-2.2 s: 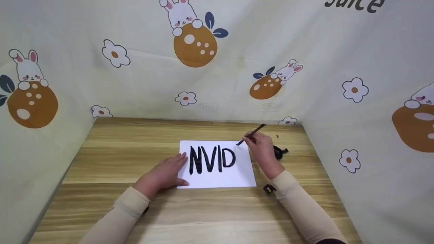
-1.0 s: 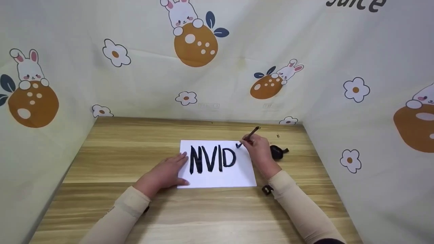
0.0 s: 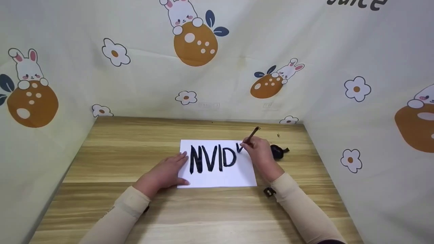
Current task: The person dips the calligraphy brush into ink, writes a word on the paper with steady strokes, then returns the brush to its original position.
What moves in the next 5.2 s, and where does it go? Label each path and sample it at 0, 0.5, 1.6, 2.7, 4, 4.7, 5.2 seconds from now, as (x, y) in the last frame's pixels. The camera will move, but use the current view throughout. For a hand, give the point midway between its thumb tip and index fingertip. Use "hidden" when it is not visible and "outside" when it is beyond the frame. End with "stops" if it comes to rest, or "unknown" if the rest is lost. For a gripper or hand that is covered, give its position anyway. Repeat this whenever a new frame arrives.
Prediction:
dark calligraphy brush: (249, 139) (249, 141) (248, 145) (248, 147) (261, 142) (259, 141) (256, 143)
right hand: (238, 146) (239, 148) (239, 155) (239, 160) (250, 150) (251, 144) (247, 146)

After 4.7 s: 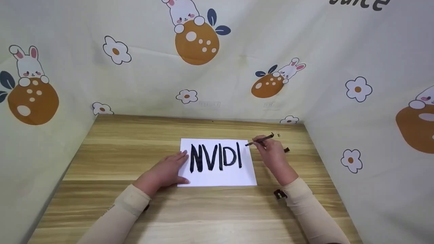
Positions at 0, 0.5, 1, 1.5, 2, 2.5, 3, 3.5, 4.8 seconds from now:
dark calligraphy brush: (260, 140) (256, 142) (255, 144) (255, 145) (257, 146) (258, 148) (258, 150) (265, 146) (263, 141)
right hand: (251, 143) (248, 146) (247, 148) (247, 150) (247, 153) (247, 155) (247, 157) (252, 153) (252, 146)

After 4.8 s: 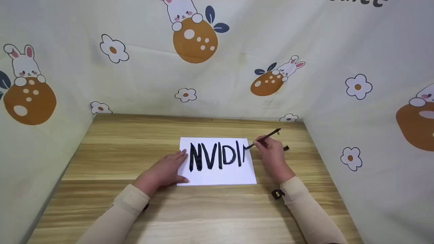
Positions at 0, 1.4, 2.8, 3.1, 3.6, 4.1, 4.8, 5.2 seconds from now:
right hand: (251, 144) (255, 153) (258, 145) stops

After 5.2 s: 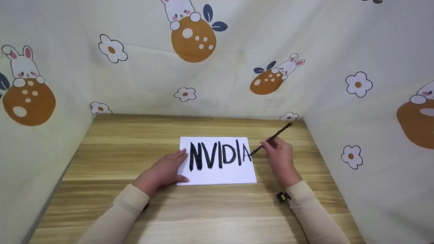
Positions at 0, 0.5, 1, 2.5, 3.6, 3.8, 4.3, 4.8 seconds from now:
dark calligraphy brush: (271, 139) (276, 137) (279, 135) (289, 141) (287, 139) (286, 139) stops
right hand: (260, 145) (264, 144) (268, 138) (284, 138) (281, 135) (280, 136) (281, 138) (280, 141)

